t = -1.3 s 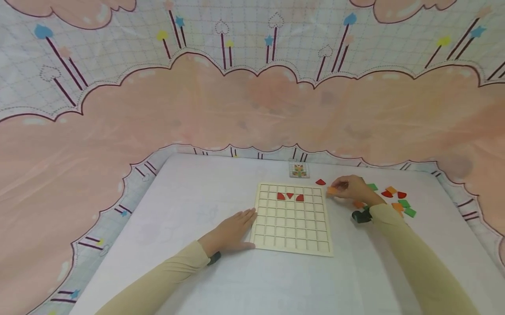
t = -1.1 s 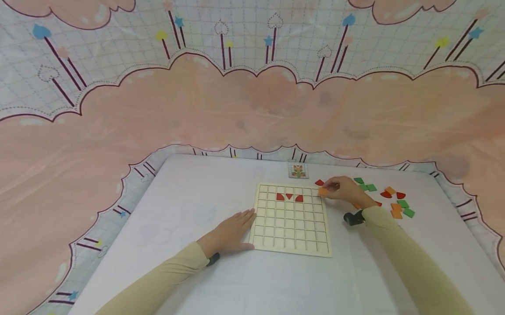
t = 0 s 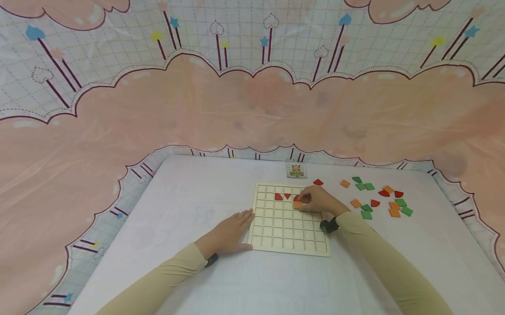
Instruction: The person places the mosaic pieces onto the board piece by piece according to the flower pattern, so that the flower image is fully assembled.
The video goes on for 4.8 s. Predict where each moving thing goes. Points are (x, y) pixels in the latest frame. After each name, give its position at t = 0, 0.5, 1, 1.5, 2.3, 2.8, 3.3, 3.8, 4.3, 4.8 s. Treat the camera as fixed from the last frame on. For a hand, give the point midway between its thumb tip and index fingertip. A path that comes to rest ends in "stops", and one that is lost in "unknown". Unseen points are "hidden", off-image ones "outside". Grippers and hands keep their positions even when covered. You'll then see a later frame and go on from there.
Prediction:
orange square tile: (356, 203) (356, 203) (356, 203) (356, 203) (354, 203) (345, 201) (345, 201) (345, 202) (339, 199) (318, 198)
right hand: (294, 206) (294, 206) (312, 194) (340, 193) (348, 203) (340, 202) (340, 202) (340, 203) (335, 200) (314, 198)

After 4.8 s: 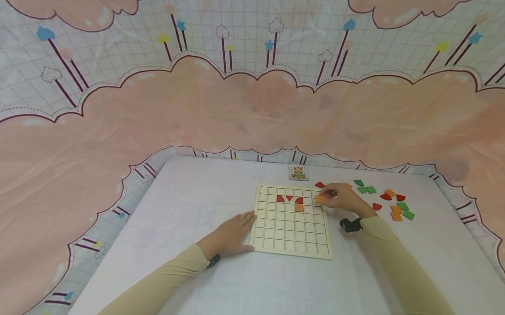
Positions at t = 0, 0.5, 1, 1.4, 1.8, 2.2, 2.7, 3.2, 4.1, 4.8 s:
orange square tile: (320, 199) (300, 203) (291, 205) stops
right hand: (316, 200) (296, 203) (286, 206) (285, 207) (286, 207) (305, 192) (337, 183) (344, 186) (338, 190) (338, 192)

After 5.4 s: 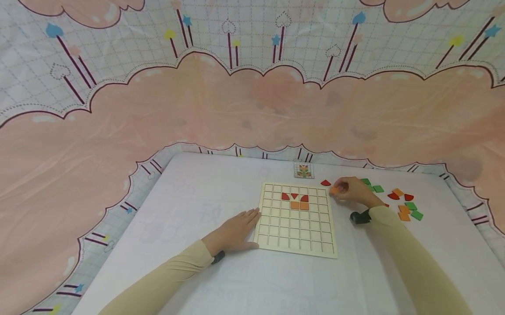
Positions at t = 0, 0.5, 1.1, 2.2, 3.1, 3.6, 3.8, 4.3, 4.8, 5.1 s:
orange square tile: (335, 190) (309, 194) (288, 201) stops
right hand: (330, 192) (305, 196) (284, 202) (298, 197) (346, 193) (367, 191) (378, 191) (400, 203) (399, 214) (398, 216)

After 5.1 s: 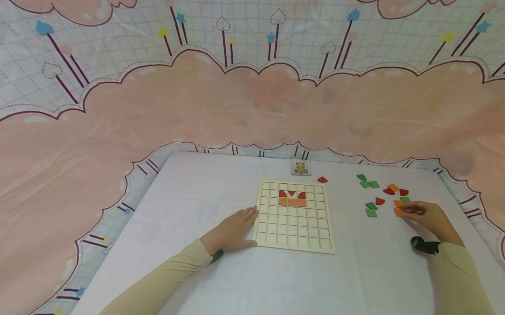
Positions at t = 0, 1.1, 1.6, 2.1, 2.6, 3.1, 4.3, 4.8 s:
orange square tile: (399, 212) (400, 215) (389, 206) (347, 195) (313, 200) (297, 206) (292, 211) (292, 211)
right hand: (394, 212) (395, 218) (383, 208) (344, 198) (308, 202) (293, 208) (322, 198) (363, 199)

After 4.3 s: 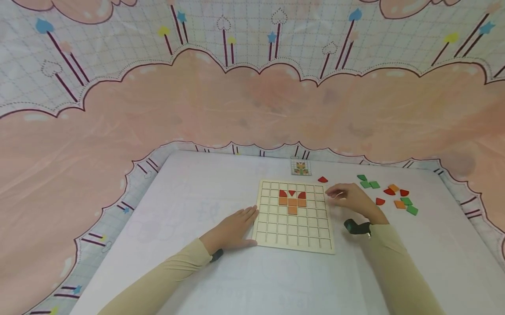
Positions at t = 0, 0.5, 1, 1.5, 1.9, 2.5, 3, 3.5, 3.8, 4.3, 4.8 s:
green quarter-circle tile: (371, 206) (371, 206) (371, 206) (372, 206) (369, 203) (358, 202) (357, 202) (357, 202) (357, 202) (352, 199) (325, 199)
right hand: (322, 198) (363, 200) (367, 206) (368, 207) (364, 202) (352, 203) (350, 203) (351, 204) (352, 204) (347, 201) (321, 200)

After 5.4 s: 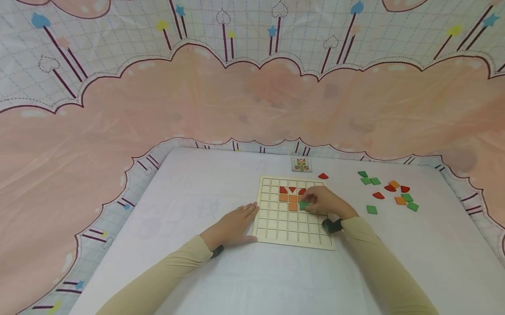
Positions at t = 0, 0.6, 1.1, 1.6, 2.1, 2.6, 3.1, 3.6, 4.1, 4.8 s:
green quarter-circle tile: (363, 174) (363, 174) (363, 174) (363, 174) (363, 174) (361, 174) (345, 178) (342, 179) stops
right hand: (298, 206) (300, 207) (300, 206) (335, 194) (357, 174) (356, 174) (342, 176) (339, 180) stops

